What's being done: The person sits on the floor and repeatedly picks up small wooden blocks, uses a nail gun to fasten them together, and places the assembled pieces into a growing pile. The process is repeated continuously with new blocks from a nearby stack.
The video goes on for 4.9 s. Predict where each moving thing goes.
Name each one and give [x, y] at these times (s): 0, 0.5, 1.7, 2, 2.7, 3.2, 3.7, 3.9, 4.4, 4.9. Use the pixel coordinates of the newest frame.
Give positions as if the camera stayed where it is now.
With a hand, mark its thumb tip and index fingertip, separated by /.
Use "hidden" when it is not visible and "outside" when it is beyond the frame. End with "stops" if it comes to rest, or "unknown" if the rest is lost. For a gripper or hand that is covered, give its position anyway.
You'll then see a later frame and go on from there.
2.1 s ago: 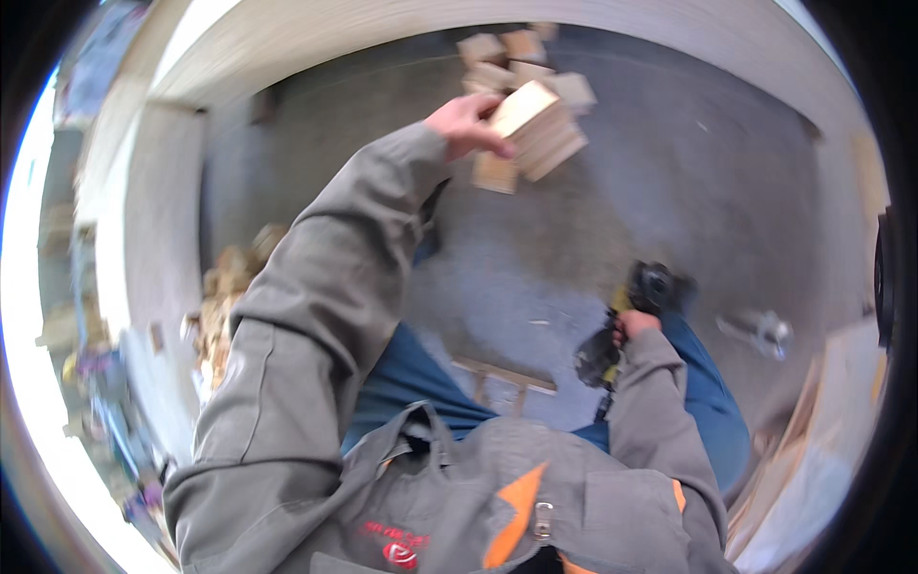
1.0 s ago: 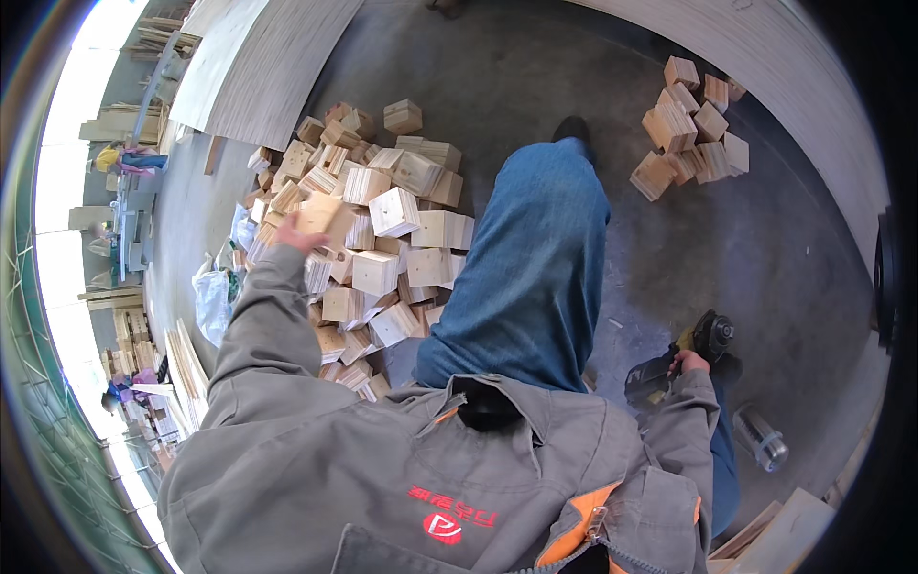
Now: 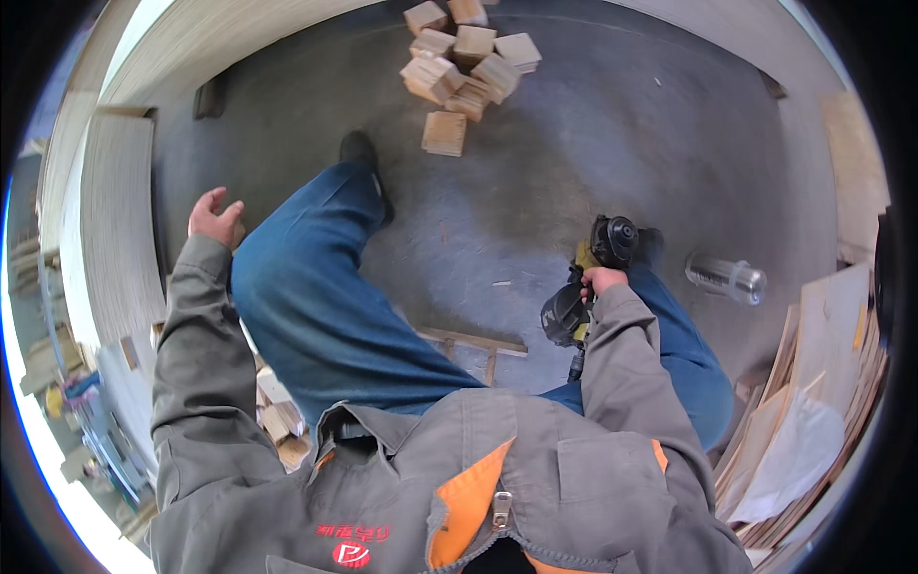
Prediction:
black and yellow coil nail gun: [598, 265] [597, 266] [595, 266] [592, 265] [597, 261] [590, 259] [590, 242] [583, 216] [565, 192] [584, 261]
layered plywood block: [445, 133] [445, 133] [504, 172] [535, 174] [529, 168] stops
left hand: [239, 204]/[224, 188] [413, 146]/[391, 108] [496, 195]/[495, 156] [524, 197]/[524, 161] [496, 181]/[480, 152] [455, 121]/[457, 59] [414, 150]/[422, 91] [408, 168]/[422, 108] [405, 182]/[422, 123] [422, 179]/[437, 125]
right hand: [584, 275]/[583, 280] [581, 277]/[581, 283] [579, 279]/[579, 284] [577, 278]/[578, 284] [580, 274]/[581, 280] [572, 273]/[574, 278] [574, 260]/[576, 262] [566, 234]/[569, 236] [552, 218]/[556, 209] [567, 279]/[571, 282]

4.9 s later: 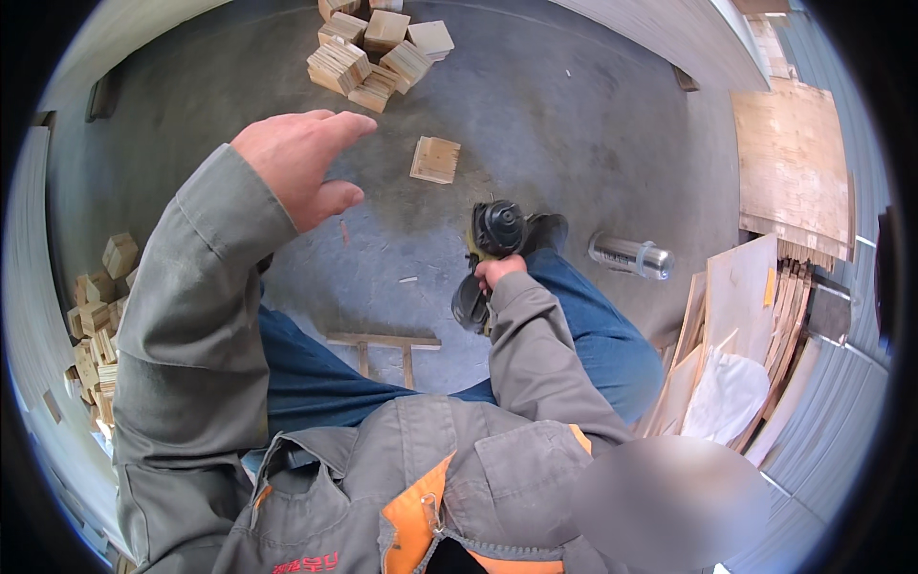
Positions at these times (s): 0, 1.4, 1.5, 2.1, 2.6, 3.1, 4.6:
layered plywood block: [435, 159] [443, 163] [444, 162] [436, 188] [446, 162] [454, 183] [415, 165]
left hand: [345, 187]/[364, 124] [425, 182]/[442, 144] [427, 175]/[444, 139] [420, 198]/[435, 165] [426, 189]/[441, 159] [424, 216]/[439, 179] [401, 188]/[400, 144]

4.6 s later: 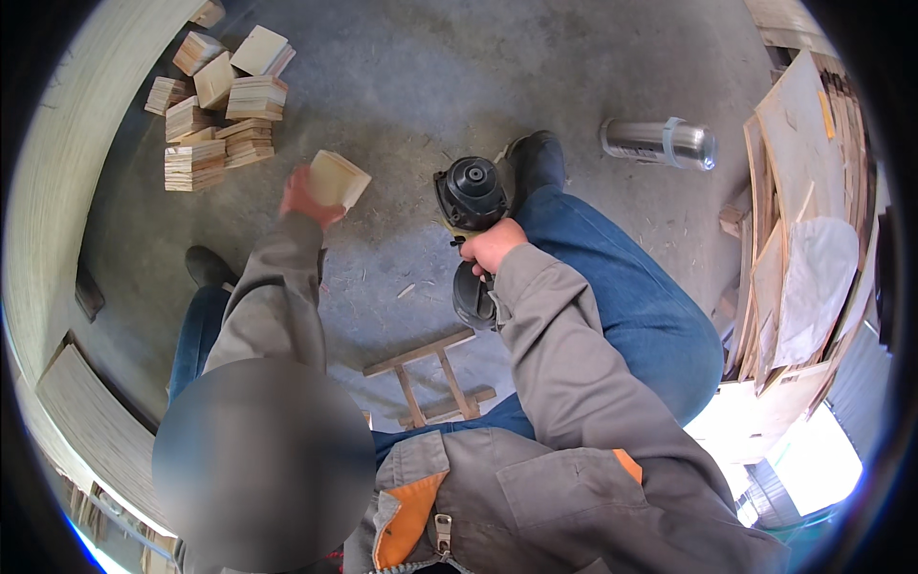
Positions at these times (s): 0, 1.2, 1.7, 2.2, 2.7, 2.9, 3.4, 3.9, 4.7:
black and yellow coil nail gun: [473, 218] [468, 215] [464, 213] [458, 219] [475, 233] [472, 225] [425, 228] [445, 210] [492, 233]
layered plywood block: [337, 181] [379, 203] stops
left hand: [343, 208]/[317, 163] [374, 233]/[357, 180] [312, 224]/[288, 180] [183, 372]/[124, 312] [163, 337]/[117, 288] [169, 343]/[124, 294] [175, 348]/[127, 299] [185, 346]/[139, 295] [244, 313]/[217, 256]
right hand: [465, 252]/[474, 257] [462, 251]/[470, 253] [457, 246]/[465, 249] [452, 250]/[461, 254] [468, 260]/[473, 260] [462, 255]/[467, 253] [426, 270]/[425, 255] [441, 253]/[439, 237] [479, 259]/[488, 262]

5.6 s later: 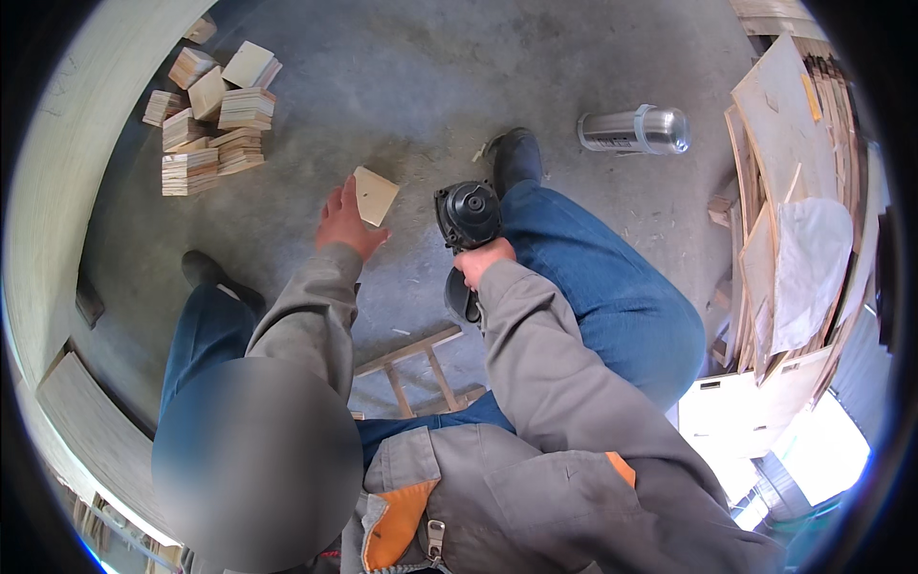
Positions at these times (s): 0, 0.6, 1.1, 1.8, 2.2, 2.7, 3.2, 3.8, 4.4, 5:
black and yellow coil nail gun: [468, 235] [470, 235] [477, 209] [469, 195] [467, 194] [470, 207] [458, 223] stops
layered plywood block: [373, 195] [349, 197] [125, 245] [272, 503] outside hidden hidden hidden hidden hidden
layered plywood block: [189, 171] [189, 171] [189, 171] [189, 171] [189, 171] [189, 171] [189, 171] [197, 159] [234, 179] [353, 172]
left hand: [380, 233]/[347, 177] [353, 223]/[318, 167] [143, 302]/[80, 242] [287, 508]/[254, 511] [287, 568]/outside [207, 460]/[185, 460] [118, 304]/[85, 281] [199, 180]/[169, 148] [232, 206]/[215, 170] [360, 209]/[335, 172]
right hand: [460, 259]/[467, 268] [460, 261]/[466, 265] [458, 228]/[464, 234] [464, 216]/[466, 220] [460, 217]/[464, 223] [456, 232]/[458, 234] [451, 252]/[457, 253] stops

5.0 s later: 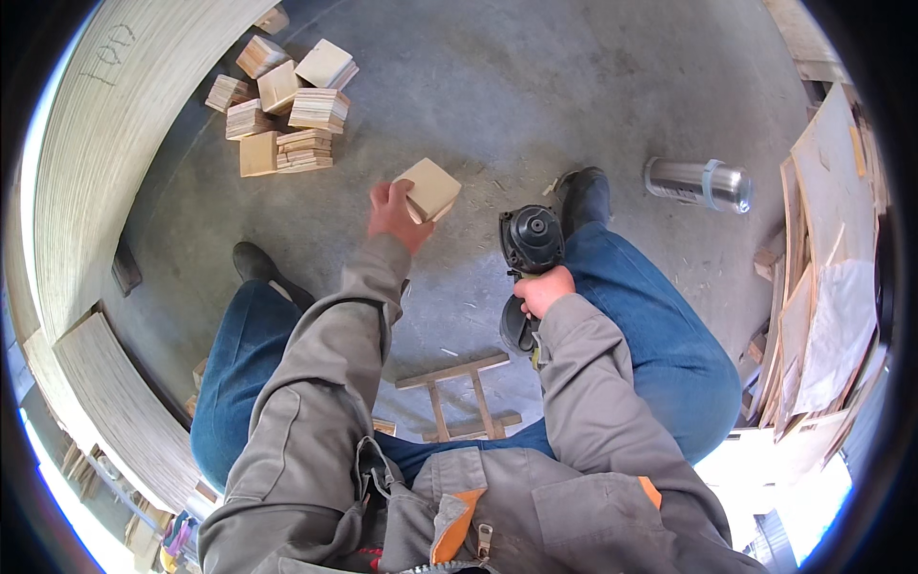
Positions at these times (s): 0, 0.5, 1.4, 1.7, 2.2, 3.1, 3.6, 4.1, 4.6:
black and yellow coil nail gun: [529, 261] [528, 257] [530, 258] [529, 256] [531, 250] [515, 239] [517, 239] [523, 249] [468, 240]
layered plywood block: [429, 191] [415, 215] stops
left hand: [430, 228]/[409, 187] [379, 218]/[362, 196] [293, 163]/[290, 166] [281, 164]/[279, 166] [231, 183]/[230, 186] [380, 140]/[369, 170] [217, 339]/[218, 329] [178, 362]/[157, 335] [177, 372]/[157, 352]
right hand: [519, 290]/[522, 290] [517, 287]/[522, 290] [517, 285]/[523, 290] [516, 285]/[522, 292] [517, 277]/[522, 283] [500, 273]/[509, 281] [506, 267]/[512, 271] [509, 274]/[515, 272] [469, 280]/[471, 275]

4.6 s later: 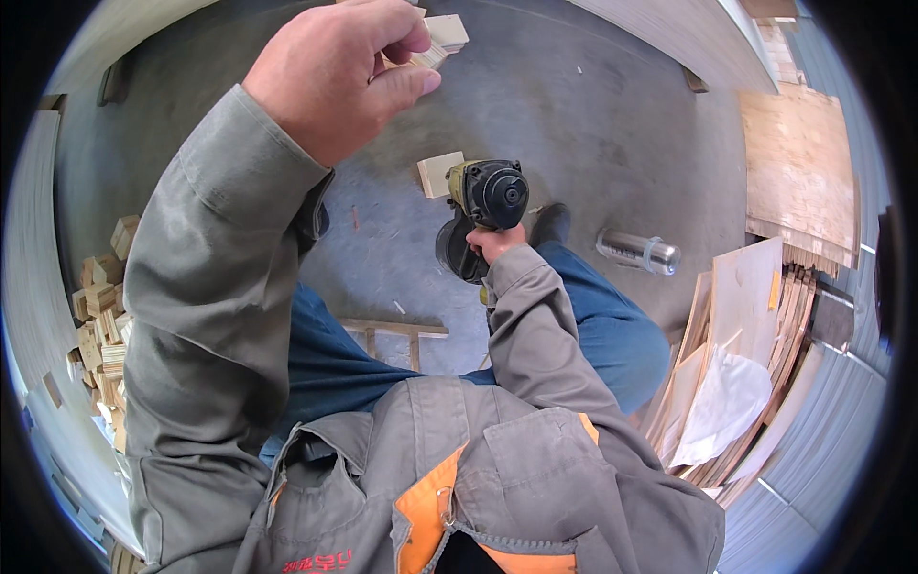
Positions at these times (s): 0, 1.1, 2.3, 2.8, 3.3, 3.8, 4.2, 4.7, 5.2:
black and yellow coil nail gun: [485, 207] [502, 252] [498, 261] [500, 259] [503, 259] [502, 257] [509, 255] [507, 250] [497, 243]
layered plywood block: [439, 174] [439, 174] [449, 174] [435, 158] [436, 142] [447, 162] [436, 179] [454, 176] [454, 176]
left hand: [431, 77]/[424, 52] [444, 97]/[438, 70] [437, 203]/[442, 163] [422, 169]/[422, 140] [428, 167]/[421, 124] [431, 164]/[425, 163] [423, 177]/[416, 182] [423, 137]/[420, 145] [454, 9]/outside
right hand: [471, 237]/[472, 235] [488, 272]/[493, 274] [486, 273]/[488, 279] [488, 274]/[489, 277] [491, 273]/[491, 277] [489, 269]/[490, 278] [495, 268]/[496, 275] [494, 268]/[494, 271] [483, 262]/[487, 266]

